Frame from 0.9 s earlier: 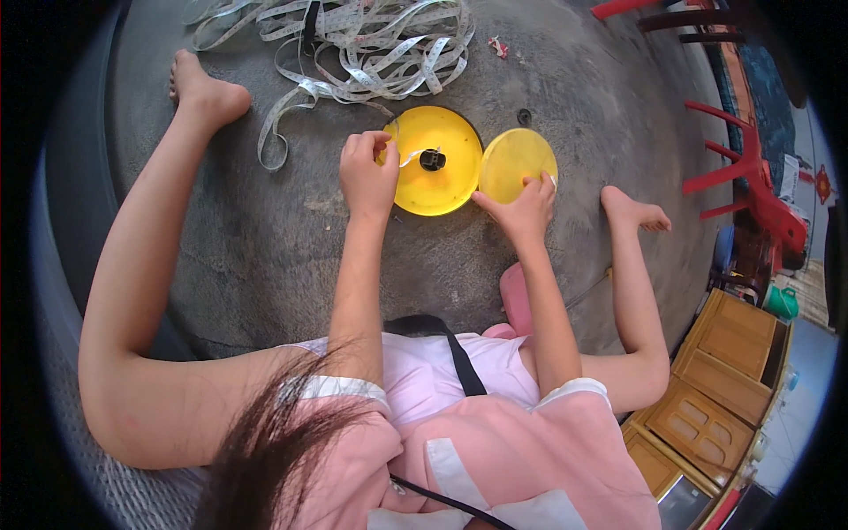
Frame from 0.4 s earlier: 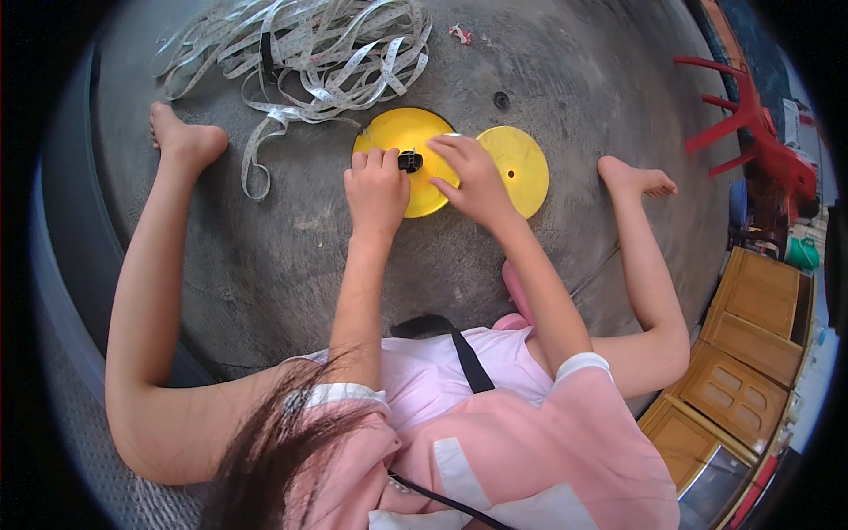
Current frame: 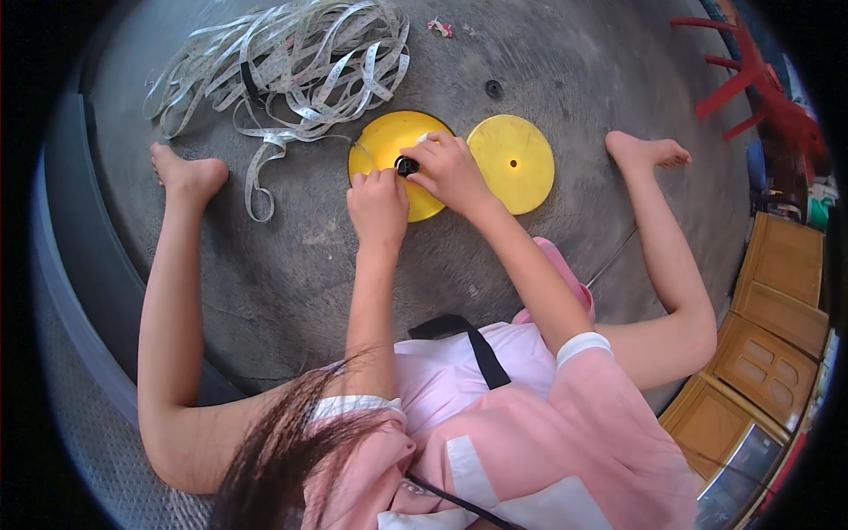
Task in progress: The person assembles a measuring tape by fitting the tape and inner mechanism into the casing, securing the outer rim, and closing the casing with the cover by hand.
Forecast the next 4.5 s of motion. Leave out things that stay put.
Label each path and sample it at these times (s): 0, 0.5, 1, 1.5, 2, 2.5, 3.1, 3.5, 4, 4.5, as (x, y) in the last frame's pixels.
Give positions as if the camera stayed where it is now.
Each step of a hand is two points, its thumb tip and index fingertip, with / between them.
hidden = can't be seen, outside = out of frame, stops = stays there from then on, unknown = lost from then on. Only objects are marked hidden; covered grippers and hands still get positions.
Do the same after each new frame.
left hand: (400, 180)/(392, 176) (392, 180)/(387, 167) (395, 180)/(404, 154) (397, 178)/(399, 158) (397, 180)/(401, 157) (400, 180)/(403, 158) (399, 180)/(401, 155) (398, 184)/(400, 158) (399, 179)/(397, 156) (350, 148)/(340, 146)
right hand: (413, 176)/(407, 155) (408, 178)/(413, 165) (398, 190)/(407, 166) (400, 187)/(416, 173) (420, 185)/(425, 177) (429, 175)/(429, 169) (424, 164)/(422, 156) (421, 163)/(418, 156) (488, 178)/(500, 133) (495, 214)/(516, 161)

